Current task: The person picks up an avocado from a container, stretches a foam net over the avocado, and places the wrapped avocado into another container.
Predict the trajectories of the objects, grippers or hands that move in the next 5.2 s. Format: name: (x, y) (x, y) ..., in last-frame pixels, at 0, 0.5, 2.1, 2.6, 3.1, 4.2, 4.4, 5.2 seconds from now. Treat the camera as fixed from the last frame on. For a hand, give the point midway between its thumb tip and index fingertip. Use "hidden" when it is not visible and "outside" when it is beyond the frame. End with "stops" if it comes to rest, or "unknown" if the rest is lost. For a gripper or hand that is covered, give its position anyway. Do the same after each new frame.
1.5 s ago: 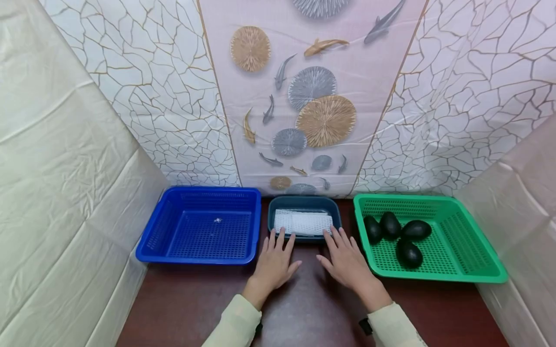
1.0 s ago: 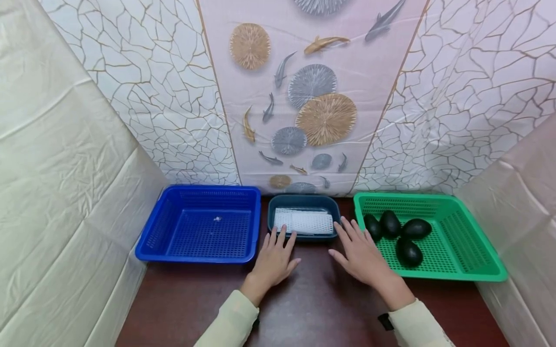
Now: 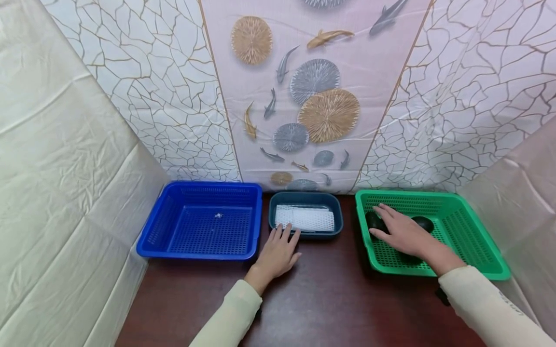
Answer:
dark avocado: (411, 256) (411, 256) (411, 256) (411, 256) (413, 249) (404, 226) (402, 223) (370, 217)
left hand: (305, 240) (304, 240) (295, 231) stops
right hand: (375, 218) (394, 223) unknown

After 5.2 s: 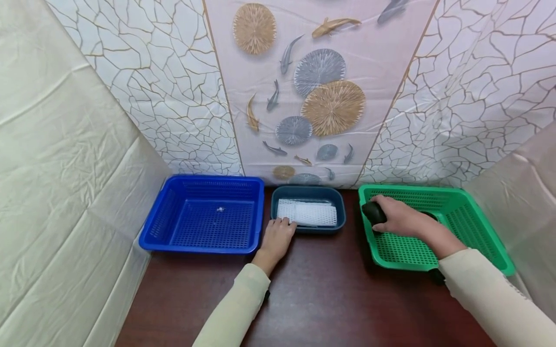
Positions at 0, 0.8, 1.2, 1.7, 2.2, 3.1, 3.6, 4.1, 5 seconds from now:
dark avocado: (375, 213) (335, 232) (329, 243) (325, 252) (326, 255) stops
left hand: (297, 224) (298, 224) (297, 225) (297, 225) (298, 226) (298, 225) (298, 225) (298, 226) (309, 206)
right hand: (374, 213) (337, 231) (330, 242) (328, 250) (330, 252) (329, 253) (328, 253) (330, 249) (329, 221)

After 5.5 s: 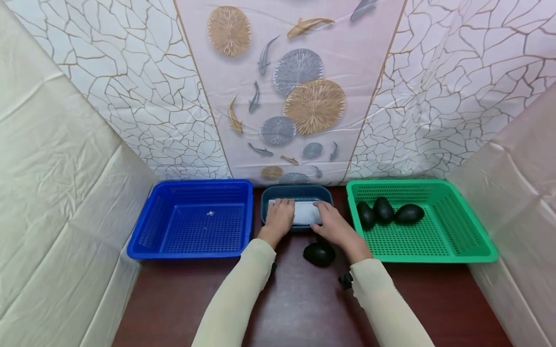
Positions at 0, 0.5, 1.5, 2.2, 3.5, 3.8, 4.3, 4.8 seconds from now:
white foam net sleeve: (302, 213) (303, 212) (306, 201) (310, 208) (312, 222) (311, 226) (305, 224) (310, 226)
left hand: (298, 207) (299, 209) (295, 200) (301, 205) (319, 210) (314, 207) (304, 203) (311, 209)
right hand: (318, 212) (322, 210) (337, 199) (334, 205) (327, 215) (326, 219) (327, 229) (326, 225)

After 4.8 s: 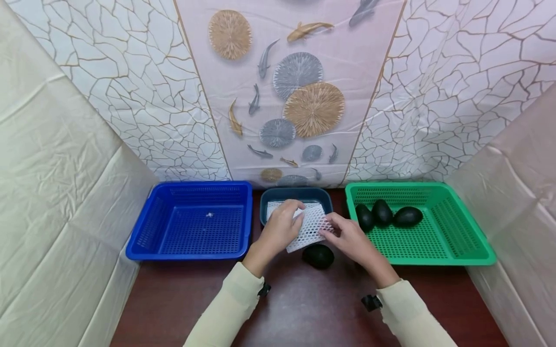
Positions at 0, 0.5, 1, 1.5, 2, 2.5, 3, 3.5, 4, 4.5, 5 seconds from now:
white foam net sleeve: (308, 227) (311, 229) (307, 229) (305, 228) (307, 226) (309, 227) (306, 224) (300, 222) stops
left hand: (310, 211) (317, 218) (307, 213) (303, 213) (309, 216) (320, 227) (311, 225) (303, 223) (301, 223) stops
right hand: (325, 226) (324, 222) (326, 231) (325, 233) (327, 227) (328, 231) (326, 229) (324, 248) (323, 253) stops

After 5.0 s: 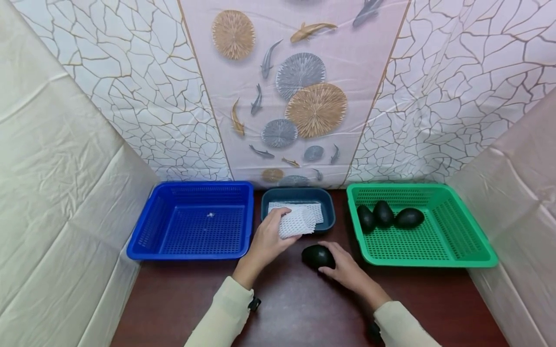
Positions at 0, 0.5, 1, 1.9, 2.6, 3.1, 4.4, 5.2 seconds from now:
dark avocado: (318, 257) (321, 242) (332, 227) (328, 224) (320, 226) (318, 231) (310, 232) (311, 235)
white foam net sleeve: (297, 223) (297, 223) (298, 221) (299, 222) (304, 226) (306, 231) (310, 232) (313, 236)
left hand: (300, 222) (300, 221) (300, 220) (300, 219) (308, 226) (310, 229) (310, 232) (314, 233)
right hand: (323, 253) (327, 242) (337, 227) (334, 222) (326, 226) (325, 230) (327, 230) (322, 233)

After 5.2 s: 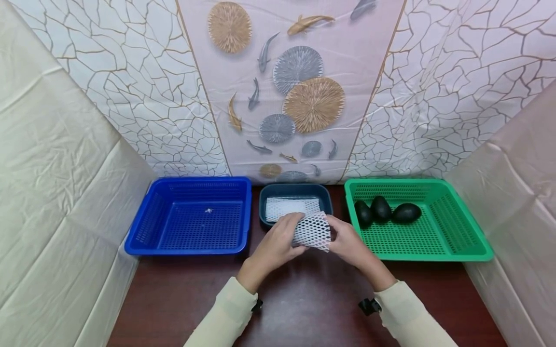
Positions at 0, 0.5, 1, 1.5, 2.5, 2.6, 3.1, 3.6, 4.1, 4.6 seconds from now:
dark avocado: (308, 230) (305, 229) (294, 219) (276, 198) (236, 183) (232, 183) (206, 186) (189, 194) (180, 203) (176, 203)
white foam net sleeve: (311, 231) (309, 230) (297, 219) (280, 198) (240, 182) (236, 182) (210, 185) (191, 195) (182, 204) (178, 203)
left hand: (312, 229) (310, 223) (299, 217) (280, 199) (242, 183) (238, 184) (213, 187) (194, 196) (184, 205) (180, 206)
right hand: (320, 228) (314, 226) (313, 219) (304, 218) (260, 236) (260, 237) (249, 246) (249, 253) stops

